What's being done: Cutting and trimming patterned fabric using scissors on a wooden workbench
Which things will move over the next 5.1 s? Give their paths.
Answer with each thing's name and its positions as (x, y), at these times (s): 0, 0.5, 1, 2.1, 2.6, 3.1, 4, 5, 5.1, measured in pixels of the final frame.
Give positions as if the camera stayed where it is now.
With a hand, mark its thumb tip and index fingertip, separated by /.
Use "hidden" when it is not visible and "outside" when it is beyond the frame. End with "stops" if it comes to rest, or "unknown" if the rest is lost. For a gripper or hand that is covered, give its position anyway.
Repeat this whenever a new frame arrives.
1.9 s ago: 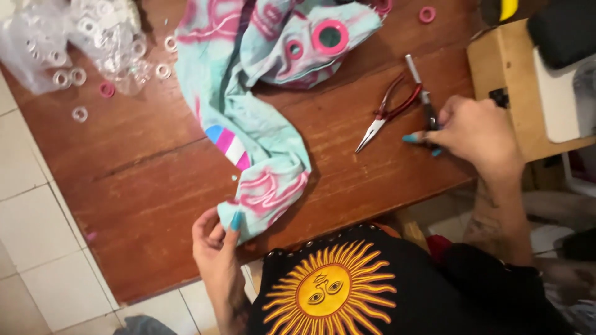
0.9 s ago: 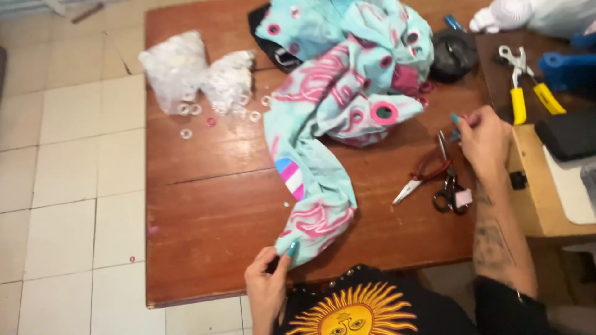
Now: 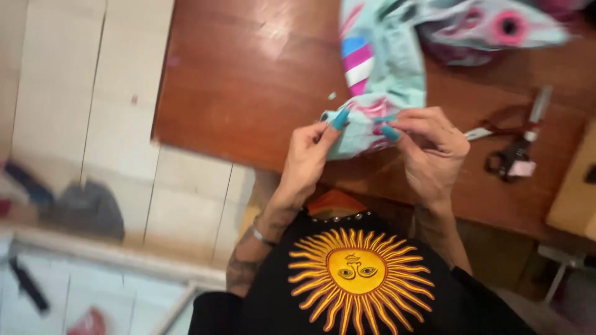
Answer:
mint and pink patterned garment: (386, 65) (368, 64) (363, 72) (377, 91) (381, 102) (373, 107) (347, 108) (359, 84) (361, 85)
small pink grommet: (379, 129) (338, 126) hidden hidden hidden hidden hidden hidden hidden
left hand: (337, 126)/(341, 142) (342, 133)/(333, 149) (337, 154)/(329, 156) (367, 192)/(368, 176) (375, 214)/(375, 186) (359, 221)/(367, 208) (344, 191)/(344, 186) (361, 167)/(362, 165) (368, 166)/(370, 166)
right hand: (384, 128)/(391, 123) (343, 120)/(346, 115) (369, 166)/(355, 115) (429, 188)/(407, 181) (422, 210)/(408, 184) (422, 191)/(405, 196) (373, 192)/(369, 181) (367, 166)/(370, 171) (383, 156)/(381, 173)

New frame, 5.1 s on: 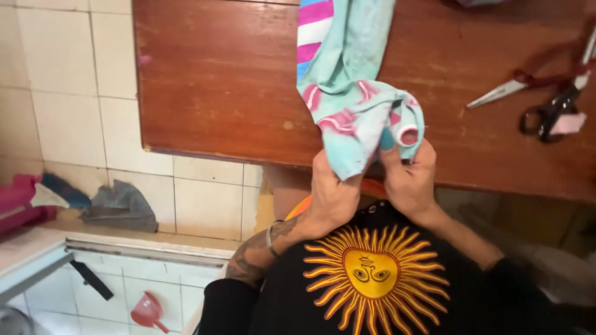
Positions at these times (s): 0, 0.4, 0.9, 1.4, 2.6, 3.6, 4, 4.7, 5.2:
mint and pink patterned garment: (346, 61) (343, 70) (342, 74) (344, 79) (344, 90) (337, 88) (336, 83) (342, 65) (340, 69)
black-handled scissors: (568, 95) (568, 95) (568, 95) (568, 95) (568, 95) (568, 95) (568, 95) (568, 95) (560, 107)
small pink grommet: hidden hidden (352, 158) hidden (353, 181) hidden hidden (348, 137) (339, 137)
left hand: (366, 155)/(368, 155) (351, 154)/(318, 144) (351, 153)/(325, 130) (343, 150)/(337, 124) (344, 161)/(346, 134) (336, 162)/(349, 151) (335, 153)/(347, 149) (341, 125)/(333, 110) (331, 126)/(335, 121)
right hand: (383, 141)/(383, 159) (363, 139)/(372, 145) (365, 146)/(368, 159) (362, 158)/(366, 161) (362, 158)/(371, 174) (346, 156)/(354, 179) (351, 140)/(347, 158) (564, 87)/(582, 62) (536, 127)/(561, 126)

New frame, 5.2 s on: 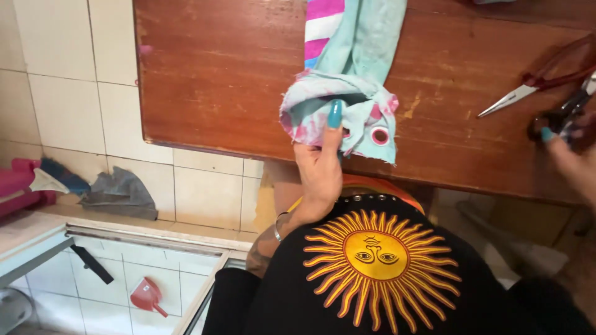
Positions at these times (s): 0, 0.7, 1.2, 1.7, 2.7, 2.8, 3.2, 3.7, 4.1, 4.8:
mint and pink patterned garment: (349, 61) (350, 55) (376, 22) (376, 22) (354, 54) (345, 62) (336, 65) (335, 67) (331, 71) (346, 49)
black-handled scissors: (573, 107) (549, 185) (450, 183) (426, 184) (425, 201) (423, 204) (419, 209) (421, 207) (418, 211) (517, 134)
small pink grommet: (345, 132) (350, 123) (395, 94) hidden hidden hidden hidden hidden hidden (349, 123)
left hand: (337, 120)/(341, 115) (339, 111)/(349, 121) (381, 83)/(378, 60) (376, 95)/(374, 72) (371, 128)/(358, 152) (366, 132)/(347, 157) (355, 138)/(345, 159) (359, 140)/(338, 168) (359, 153)/(308, 167) (340, 112)/(347, 93)
right hand: (545, 125)/(571, 125) (543, 217)/(545, 206) (506, 238)/(415, 210) (459, 230)/(426, 226) (467, 243)/(410, 217) (468, 245)/(425, 233) (469, 249)/(428, 240) (464, 251)/(422, 232) (460, 249)/(435, 238) (523, 167)/(541, 143)

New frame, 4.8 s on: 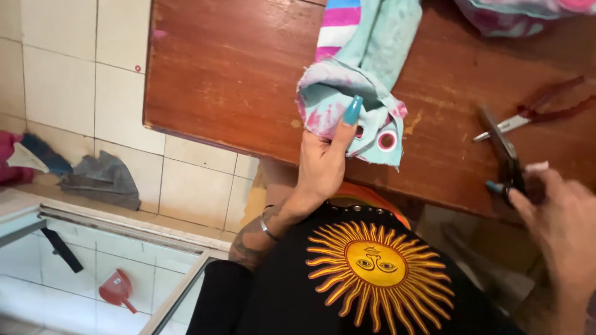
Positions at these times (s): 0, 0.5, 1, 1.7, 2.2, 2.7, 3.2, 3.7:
mint and pink patterned garment: (365, 61) (360, 65) (362, 81) (364, 88) (365, 84) (364, 87) (362, 100) (368, 100)
black-handled scissors: (510, 163) (458, 136) stops
small pink grommet: (359, 132) (351, 135) hidden hidden (363, 166) (361, 170) (359, 173) (357, 177)
left hand: (352, 120)/(360, 103) (342, 122)/(351, 114) (359, 141)/(365, 133) (363, 171)/(365, 153) (357, 150)/(372, 138) (359, 174)/(359, 157) (352, 188)/(349, 148) (358, 181)/(357, 140)
right hand: (513, 194)/(531, 173) (480, 167)/(486, 143) (372, 138)/(370, 158) (391, 154)/(383, 167) (378, 154)/(376, 157) (378, 152)/(379, 168) (357, 174)/(351, 166) (366, 163)/(366, 184)

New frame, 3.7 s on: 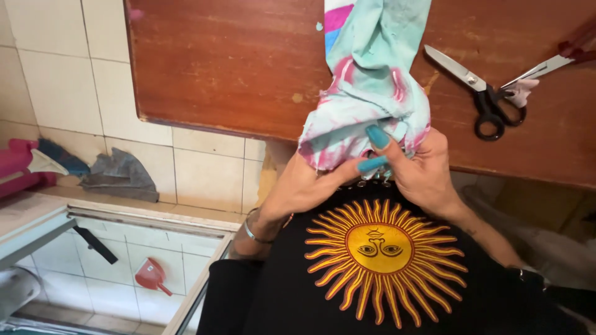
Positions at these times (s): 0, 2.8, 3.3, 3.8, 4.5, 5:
mint and pink patterned garment: (374, 65) outside outside outside outside outside
small pink grommet: (369, 154) (307, 87) (310, 95) (314, 98) (319, 106) (317, 113)
left hand: (369, 160)/(366, 112) (296, 80)/(296, 62) (298, 90)/(297, 70) (303, 92)/(302, 73) (308, 101)/(310, 83) (305, 108)/(307, 89)

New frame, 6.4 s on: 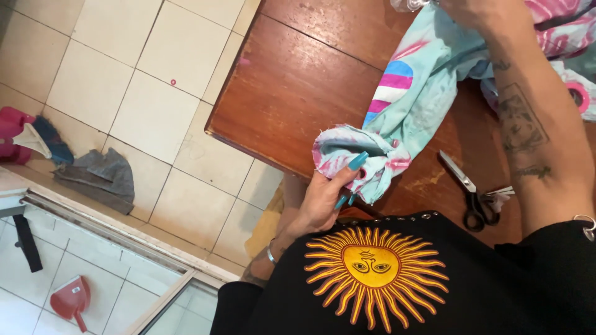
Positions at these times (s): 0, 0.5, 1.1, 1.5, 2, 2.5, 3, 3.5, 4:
mint and pink patterned garment: (417, 93) (414, 104) (420, 125) (423, 127) (433, 125) (431, 129) (428, 133) (428, 133) (421, 130)
small pink grommet: (361, 174) (379, 173) (398, 176) (411, 178) (428, 181) (436, 186) (445, 192) (441, 190) hidden
white plastic washer ring: hidden hidden (447, 193) (449, 190) (430, 181) (446, 183) (448, 190) (443, 187) (436, 184)
left hand: (361, 161)/(361, 171) (376, 167)/(374, 157) (432, 184)/(425, 171) (430, 187)/(426, 170) (428, 174)/(415, 152) (442, 181)/(422, 155) (445, 182)/(427, 156) (439, 189)/(422, 162) (419, 194)/(405, 173)

